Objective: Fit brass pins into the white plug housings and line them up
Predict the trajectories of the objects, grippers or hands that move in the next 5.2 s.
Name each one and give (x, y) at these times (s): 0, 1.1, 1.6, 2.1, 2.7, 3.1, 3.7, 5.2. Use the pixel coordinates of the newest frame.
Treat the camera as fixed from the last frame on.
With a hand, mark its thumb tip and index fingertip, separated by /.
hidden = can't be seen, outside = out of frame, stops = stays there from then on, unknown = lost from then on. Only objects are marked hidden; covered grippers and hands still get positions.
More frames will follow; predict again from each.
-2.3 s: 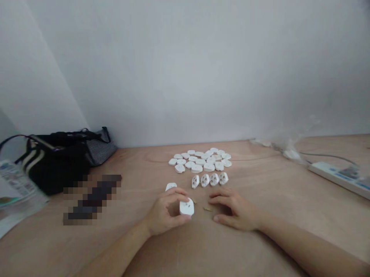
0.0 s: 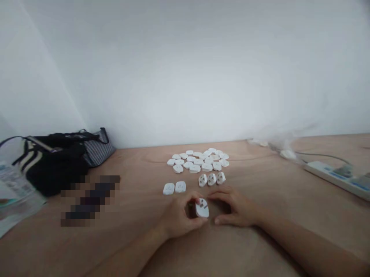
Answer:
white plug housing: (202, 208) (202, 202) (202, 202) (199, 198) (191, 184) stops
white plug housing: (202, 180) (202, 180) (202, 180) (202, 180) (202, 180) (202, 180) (207, 183) (217, 185)
left hand: (204, 219)/(200, 206) (205, 213)/(206, 204) (204, 212)/(201, 202) (202, 209)/(201, 198) (194, 192)/(198, 172) (190, 207)/(192, 195) (193, 243)/(204, 219) (187, 223)/(195, 201)
right hand: (217, 227)/(208, 200) (217, 231)/(206, 203) (217, 231)/(207, 203) (217, 231)/(208, 204) (217, 229)/(208, 203) (208, 191)/(205, 178) (206, 191)/(204, 174) (216, 190)/(215, 181)

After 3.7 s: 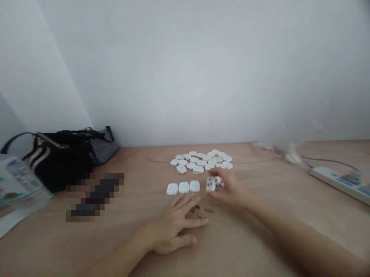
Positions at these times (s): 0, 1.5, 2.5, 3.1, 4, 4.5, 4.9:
white plug housing: (211, 184) (221, 187) (204, 186) stops
white plug housing: (218, 182) (218, 182) (215, 179) (220, 199) (227, 183) (215, 185) (215, 185)
left hand: (197, 244)/(209, 220) (191, 224)/(199, 202) (191, 228)/(197, 203) (193, 228)/(198, 204) (192, 227)/(198, 203) (193, 231)/(198, 202) unknown
right hand: (210, 192)/(208, 175) (221, 191)/(220, 183) (214, 186)/(212, 173) (219, 211)/(212, 191) (226, 190)/(221, 177) (217, 188)/(215, 177) (225, 186)/(224, 176)

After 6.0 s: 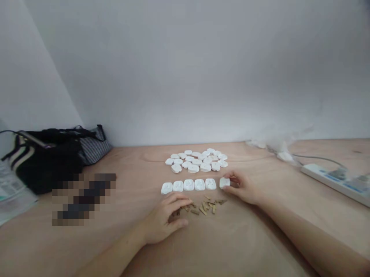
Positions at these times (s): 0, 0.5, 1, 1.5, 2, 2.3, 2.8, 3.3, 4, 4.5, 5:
white plug housing: (166, 189) (166, 189) (166, 189) (166, 189) (194, 204) (199, 203) (199, 202) (200, 203) stops
brass pin: hidden hidden hidden hidden hidden hidden hidden hidden (185, 202) (196, 204) (198, 207)
left hand: (188, 221)/(194, 203) (189, 231)/(196, 207) (188, 228)/(195, 205) (167, 195)/(170, 180) (194, 216)/(195, 191) (201, 218)/(197, 189) (180, 213)/(184, 208) (185, 206)/(190, 207) (186, 199)/(189, 200) (193, 204)/(195, 202) (197, 209)/(201, 208)
right hand: (224, 188)/(224, 180) (221, 209)/(211, 189) (219, 239)/(202, 204) (215, 218)/(206, 202) (200, 223)/(194, 195) (199, 219)/(194, 195) (202, 216)/(199, 198) (202, 217)/(199, 199) stops

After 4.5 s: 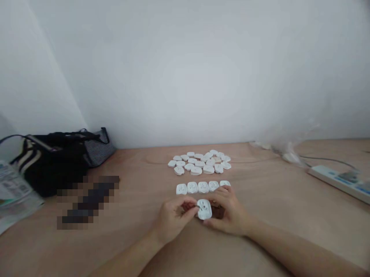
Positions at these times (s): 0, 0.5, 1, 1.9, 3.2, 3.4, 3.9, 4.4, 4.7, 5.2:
brass pin: (199, 208) (202, 211) (202, 211) (202, 212) (202, 214) (202, 214) (202, 215) (200, 216) (200, 216) (200, 213)
brass pin: hidden hidden hidden hidden (188, 203) (186, 202) (195, 205) (199, 206) stops
left hand: (197, 208)/(198, 206) (201, 214)/(205, 212) (187, 217)/(189, 214) (189, 208)/(194, 212) (190, 197)/(189, 202) (187, 193)/(185, 196) (193, 206)/(197, 204) (197, 206)/(199, 207) (199, 209)/(200, 211) (205, 220)/(201, 200)
right hand: (207, 224)/(202, 205) (206, 224)/(203, 205) (208, 225)/(205, 207) (208, 227)/(204, 208) (208, 229)/(203, 208) (208, 229)/(203, 209) (208, 229)/(203, 207) (206, 231)/(201, 209) (206, 231)/(202, 210) (204, 233)/(199, 206)

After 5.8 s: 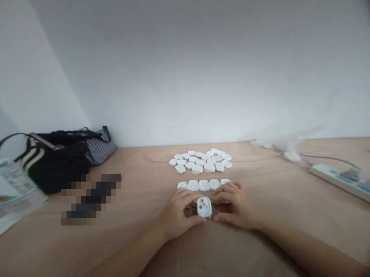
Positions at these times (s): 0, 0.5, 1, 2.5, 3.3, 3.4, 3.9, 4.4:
white plug housing: (204, 207) (204, 209) (204, 211) (204, 207) (207, 210) (207, 207) (172, 187) (171, 187)
left hand: (207, 222)/(205, 200) (208, 226)/(205, 203) (208, 229)/(205, 205) (208, 220)/(203, 201) (211, 223)/(211, 199) (208, 216)/(208, 196) (173, 193)/(175, 181) (178, 196)/(180, 175)
right hand: (214, 221)/(212, 204) (218, 206)/(215, 208) (216, 205)/(212, 205) (212, 206)/(212, 211) (208, 203)/(203, 202) (209, 202)/(205, 200) (214, 198)/(213, 195) (216, 199)/(215, 194)

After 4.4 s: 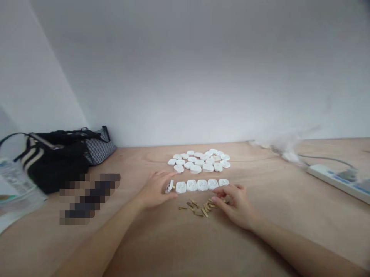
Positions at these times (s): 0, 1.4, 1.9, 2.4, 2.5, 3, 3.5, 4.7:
white plug housing: (181, 187) (209, 202) (207, 203) (206, 204) (206, 204) (205, 207) (202, 208) (202, 208)
brass pin: (183, 209) (184, 208) (201, 204) (203, 206) (203, 205) (202, 208) (199, 208) (199, 209)
left hand: (176, 195)/(178, 175) (182, 208)/(182, 209) (198, 204)/(200, 207) (200, 207)/(202, 210) (202, 207)/(203, 209) (209, 225)/(207, 196) (204, 221)/(204, 198) (207, 226)/(204, 201)
right hand: (213, 199)/(212, 194) (211, 197)/(210, 198) (209, 195)/(205, 198) unknown

